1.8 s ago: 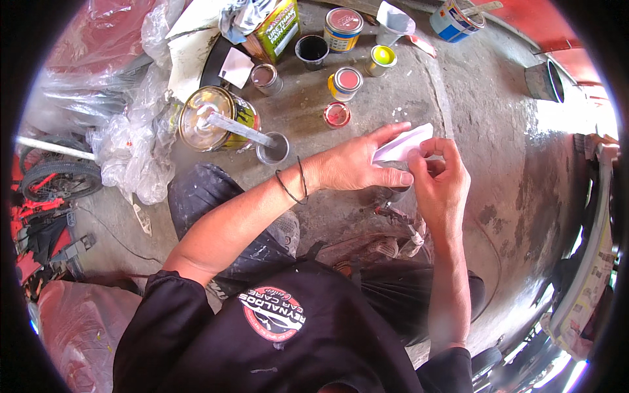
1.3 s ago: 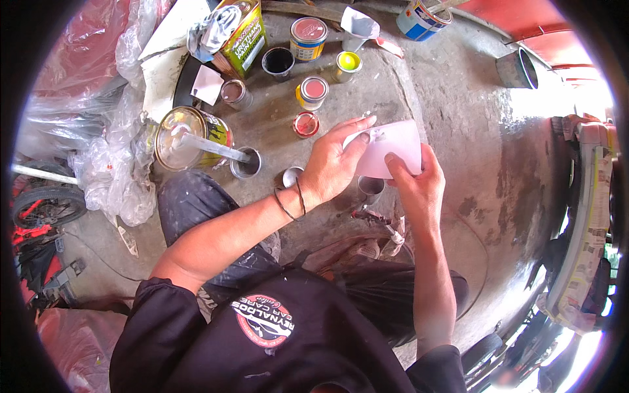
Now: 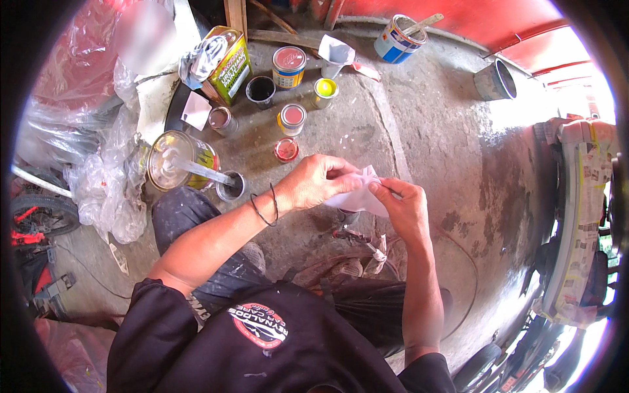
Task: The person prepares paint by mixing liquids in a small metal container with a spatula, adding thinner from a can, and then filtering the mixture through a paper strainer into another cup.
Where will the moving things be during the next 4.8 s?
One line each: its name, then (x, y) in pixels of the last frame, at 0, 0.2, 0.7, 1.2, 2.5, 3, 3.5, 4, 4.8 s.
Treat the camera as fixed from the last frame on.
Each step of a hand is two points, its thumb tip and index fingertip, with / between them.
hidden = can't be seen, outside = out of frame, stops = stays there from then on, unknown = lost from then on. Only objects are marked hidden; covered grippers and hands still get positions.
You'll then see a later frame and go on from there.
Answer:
white paper paint strainer: (360, 195) (358, 195) (358, 178) (351, 177) (318, 168) (328, 176) (318, 128) (333, 171) (338, 189)
spray gun with metal cup: (352, 231) (352, 231) (352, 231) (352, 231) (348, 213) (319, 210) (326, 197) (325, 208) (308, 208)
left hand: (355, 187)/(356, 176) (350, 183)/(350, 181) (341, 171)/(338, 178) (338, 185)/(344, 139) (311, 152)/(304, 146) (315, 160)/(313, 142) (301, 115)/(300, 111) (327, 157)/(300, 120) (247, 211)/(222, 177)
right hand: (371, 187)/(375, 183) (372, 187)/(375, 184) (381, 182)/(384, 180) (381, 184)/(379, 182) (342, 229)/(346, 221) (320, 218)/(329, 214) (322, 213)/(328, 205) (319, 210)/(326, 203) (324, 222)/(324, 217)

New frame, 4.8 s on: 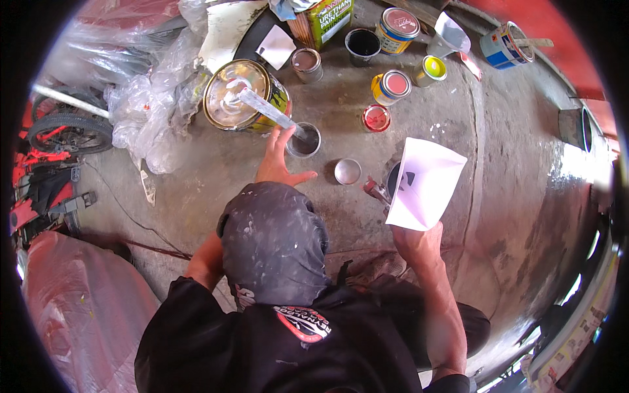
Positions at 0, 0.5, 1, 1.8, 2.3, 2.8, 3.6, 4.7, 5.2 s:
white paper paint strainer: (425, 184) (412, 180) (397, 139) (378, 132) (376, 133) (379, 136) (387, 139) (410, 138) (465, 160)
spray gun with metal cup: (383, 193) (374, 191) (387, 182) (382, 184) (377, 185) (378, 185) (386, 185) (402, 181) (422, 180)
clear plastic mixing cup: (303, 140) (315, 129) (383, 119) (403, 153) (403, 164) (412, 174) hidden (407, 133) (324, 114)
flat metal stirring spatula: (267, 109) (279, 74) (466, 16) (502, 85) (495, 102) (504, 113) (492, 128) (412, 2) (287, 72)
left hand: (312, 173)/(295, 128) (324, 144)/(318, 96) (353, 136)/(417, 69) (359, 157)/(431, 98) (354, 159)/(420, 105) (365, 155)/(428, 112) (390, 155)/(439, 125) (365, 165)/(429, 83) (334, 134)/(322, 86)
right hand: (398, 215)/(399, 209) (393, 216)/(394, 208) (391, 194)/(396, 186) (386, 195)/(388, 187) (379, 197)/(386, 187) (379, 197)/(386, 190) (383, 196)/(393, 188) (402, 197)/(410, 191) (425, 201)/(431, 183)

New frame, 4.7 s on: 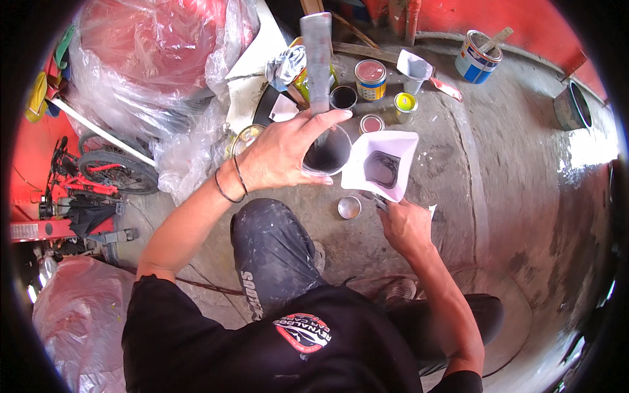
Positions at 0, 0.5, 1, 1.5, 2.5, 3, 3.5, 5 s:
white paper paint strainer: (380, 165) (432, 170) (429, 171) (429, 171) (428, 177) (424, 177) (429, 171) (415, 171)
spray gun with metal cup: (379, 201) (398, 198) (396, 197) (395, 199) (393, 204) (390, 205) (393, 199) (394, 206)
clear plastic mixing cup: (327, 150) (318, 160) stops
flat metal stirring spatula: (318, 67) (280, 131) (278, 138) (273, 113) (325, 123) (326, 124) (339, 104) (339, 104)
small round metal lid: (349, 207) (349, 207) (349, 207) (349, 207) (349, 207) (349, 207) (349, 207) (339, 144)
left hand: (323, 183)/(345, 115) (330, 176)/(314, 139) (316, 158)/(312, 140) (292, 131)/(302, 118) (335, 117)/(346, 115) (336, 121)/(345, 113) (331, 197)/(337, 186) (333, 173)/(359, 145)
right hand: (383, 215)/(390, 210) (403, 215)/(408, 199) (403, 216)/(405, 200) (401, 215)/(405, 199) (398, 217)/(403, 204) (396, 220)/(400, 205) (400, 216)/(404, 202) (397, 220)/(402, 207)

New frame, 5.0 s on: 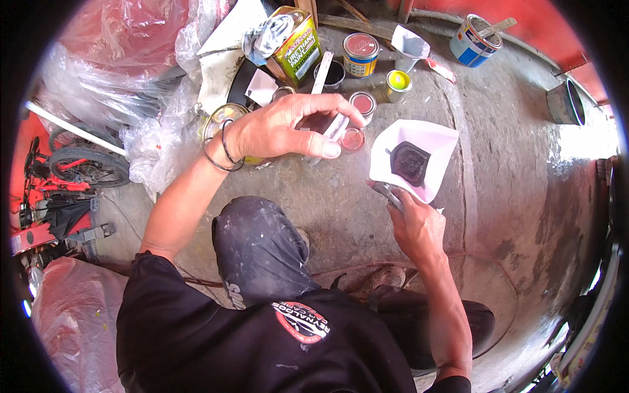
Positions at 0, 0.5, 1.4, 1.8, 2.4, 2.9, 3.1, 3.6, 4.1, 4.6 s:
white paper paint strainer: (414, 158) (429, 158) (392, 172) (394, 171) (401, 136) (394, 140) (397, 150) (395, 145) (395, 137) (369, 126)
spray gun with metal cup: (389, 195) (393, 191) (378, 213) (382, 212) (381, 186) (378, 189) (378, 193) (378, 191) (381, 188) (378, 169)
small round metal lid: (336, 128) (325, 203) stops
left hand: (331, 165)/(360, 130) (317, 216)/(339, 196) (386, 143)/(375, 139) (391, 142)/(377, 145) (396, 103)/(393, 116) (387, 115)/(379, 121) (392, 123)/(381, 131) (388, 121)/(378, 128) (387, 113)/(377, 122) (360, 97)/(354, 106)
right hand: (393, 210)/(398, 195) (397, 208)/(404, 194) (378, 223)/(381, 206) (384, 223)/(390, 212) (385, 211)/(389, 198) (384, 213)/(387, 198) (386, 213)/(389, 198) (385, 211)/(389, 196) (389, 206)/(393, 193) (381, 204)/(387, 197)

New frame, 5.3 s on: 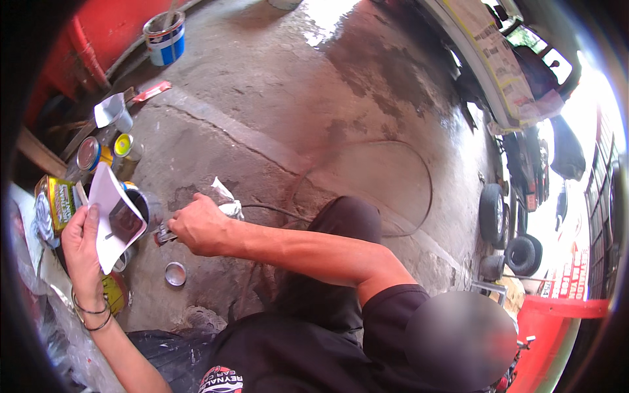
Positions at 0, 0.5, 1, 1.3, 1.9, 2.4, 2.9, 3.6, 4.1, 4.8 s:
white paper paint strainer: (117, 216) (121, 214) (124, 211) (123, 209) (119, 209) (120, 217) (121, 214) (128, 221) (118, 211) (123, 211)
spray gun with metal cup: (161, 224) (165, 231) (176, 232) (174, 233) (173, 232) (173, 237) (172, 237) (178, 236) (172, 233) (171, 235)
left hand: (90, 207)/(99, 212) (96, 206)/(104, 218) (99, 210)/(105, 219) (99, 208)/(108, 217) (98, 211)/(107, 217) (99, 218)/(107, 224) (102, 213)/(110, 224) (106, 215)/(113, 227) (97, 211)/(104, 219) (102, 212)/(109, 214)

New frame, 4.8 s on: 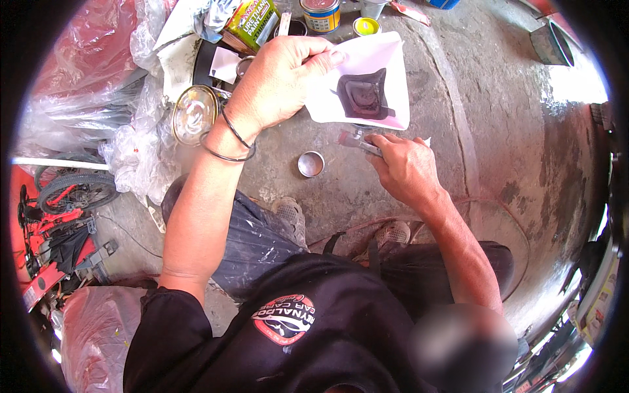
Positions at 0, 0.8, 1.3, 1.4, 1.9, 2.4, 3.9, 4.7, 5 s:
white paper paint strainer: (362, 84) (364, 92) (374, 103) (369, 105) (391, 97) (376, 63) (358, 83) (384, 90) (386, 93)
spray gun with metal cup: (362, 141) (362, 141) (381, 153) (378, 157) (392, 150) (369, 114) (362, 134) (378, 137) (376, 142)
yellow-green thinner can topped with rag: (248, 22) (248, 22) (248, 22) (238, 16) outside (145, 38) (226, 72) outside outside
left hand: (340, 61)/(338, 69) (344, 62)/(337, 64) (242, 17)/(184, 18) (242, 21)/(195, 15) outside unknown
right hand: (374, 158)/(373, 142) (375, 154)/(375, 137) (375, 155)/(378, 143) (374, 156)/(378, 147) (390, 156)/(394, 143) (377, 132)/(379, 115) (370, 149)/(369, 134) (382, 150)/(383, 134) (376, 153)/(380, 138)

